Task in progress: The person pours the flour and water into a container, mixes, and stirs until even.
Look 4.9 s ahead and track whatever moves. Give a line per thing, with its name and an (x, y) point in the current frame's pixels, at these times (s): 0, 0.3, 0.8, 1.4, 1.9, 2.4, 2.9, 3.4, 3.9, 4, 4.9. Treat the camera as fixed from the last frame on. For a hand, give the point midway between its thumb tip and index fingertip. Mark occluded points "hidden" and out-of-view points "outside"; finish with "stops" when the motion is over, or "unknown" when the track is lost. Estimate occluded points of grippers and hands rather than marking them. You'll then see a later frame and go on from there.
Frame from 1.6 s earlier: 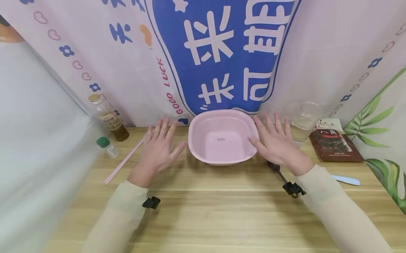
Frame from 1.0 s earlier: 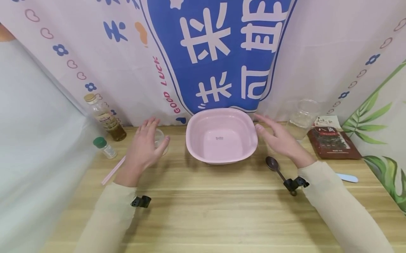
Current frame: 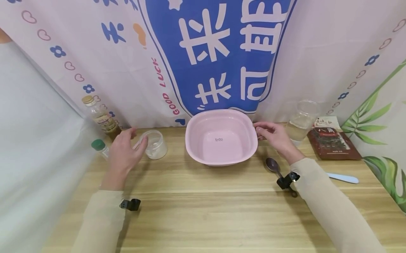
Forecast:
small clear plastic jar of flour: (154, 144) (154, 144) (153, 144) (154, 145) (154, 143) (163, 132) (182, 126) (197, 125) (205, 127) (207, 128) (212, 127)
left hand: (136, 133) (138, 135) (144, 139) (146, 141) (147, 139) (160, 129) (177, 126) (192, 125) (201, 126) (203, 127) (208, 123)

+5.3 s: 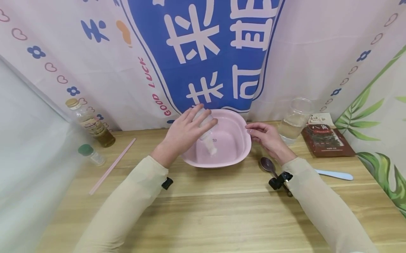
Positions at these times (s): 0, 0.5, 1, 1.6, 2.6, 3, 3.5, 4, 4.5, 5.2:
small clear plastic jar of flour: (205, 127) (205, 127) (205, 129) (207, 130) (208, 131) (208, 133) (202, 127) (198, 126) (189, 121) (172, 124)
left hand: (200, 125) (202, 128) (201, 130) (200, 126) (202, 128) (201, 130) (199, 129) (193, 127) (186, 122) (163, 119)

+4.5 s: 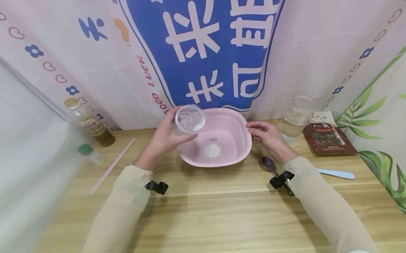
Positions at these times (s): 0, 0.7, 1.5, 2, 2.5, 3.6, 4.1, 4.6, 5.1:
small clear plastic jar of flour: (189, 121) (172, 125) (148, 143) (143, 148) stops
left hand: (185, 122) (163, 119) (140, 136) (138, 141) (137, 142) (125, 138) (117, 134) (129, 135) (149, 134)

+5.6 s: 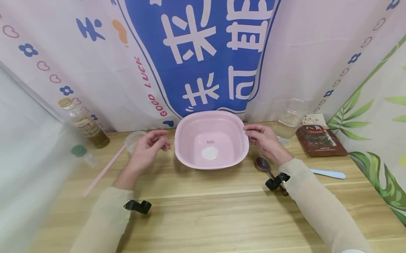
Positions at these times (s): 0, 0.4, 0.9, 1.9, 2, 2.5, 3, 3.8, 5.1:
left hand: (161, 136) (167, 136) (173, 135) (175, 135) stops
right hand: (239, 131) (239, 130) (239, 130) (242, 131) (245, 131) (259, 134) (282, 138) (294, 124) (279, 118)

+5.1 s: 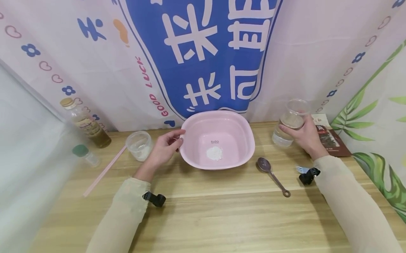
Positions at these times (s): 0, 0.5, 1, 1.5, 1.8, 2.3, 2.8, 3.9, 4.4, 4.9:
tall clear water cup: (291, 123) (287, 125) (288, 123) (286, 122) (283, 123) (272, 127) (263, 126) (255, 130) stops
right hand: (281, 118) (279, 120) (280, 117) (275, 118) (271, 121) (263, 125) (257, 127) (253, 132) stops

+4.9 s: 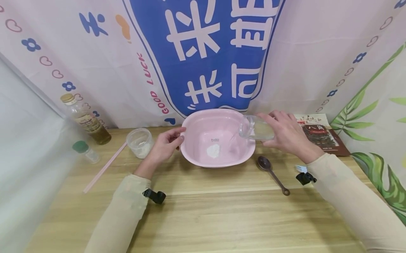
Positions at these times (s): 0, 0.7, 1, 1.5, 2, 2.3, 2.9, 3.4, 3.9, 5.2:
tall clear water cup: (257, 128) (257, 128) (256, 128) (255, 128) (255, 128) (255, 128) (255, 128) (255, 128) (255, 128) (266, 125)
right hand: (253, 130) (254, 129) (254, 130) (253, 129) (252, 129) (252, 129) (252, 129) (252, 129) (252, 129) (260, 125)

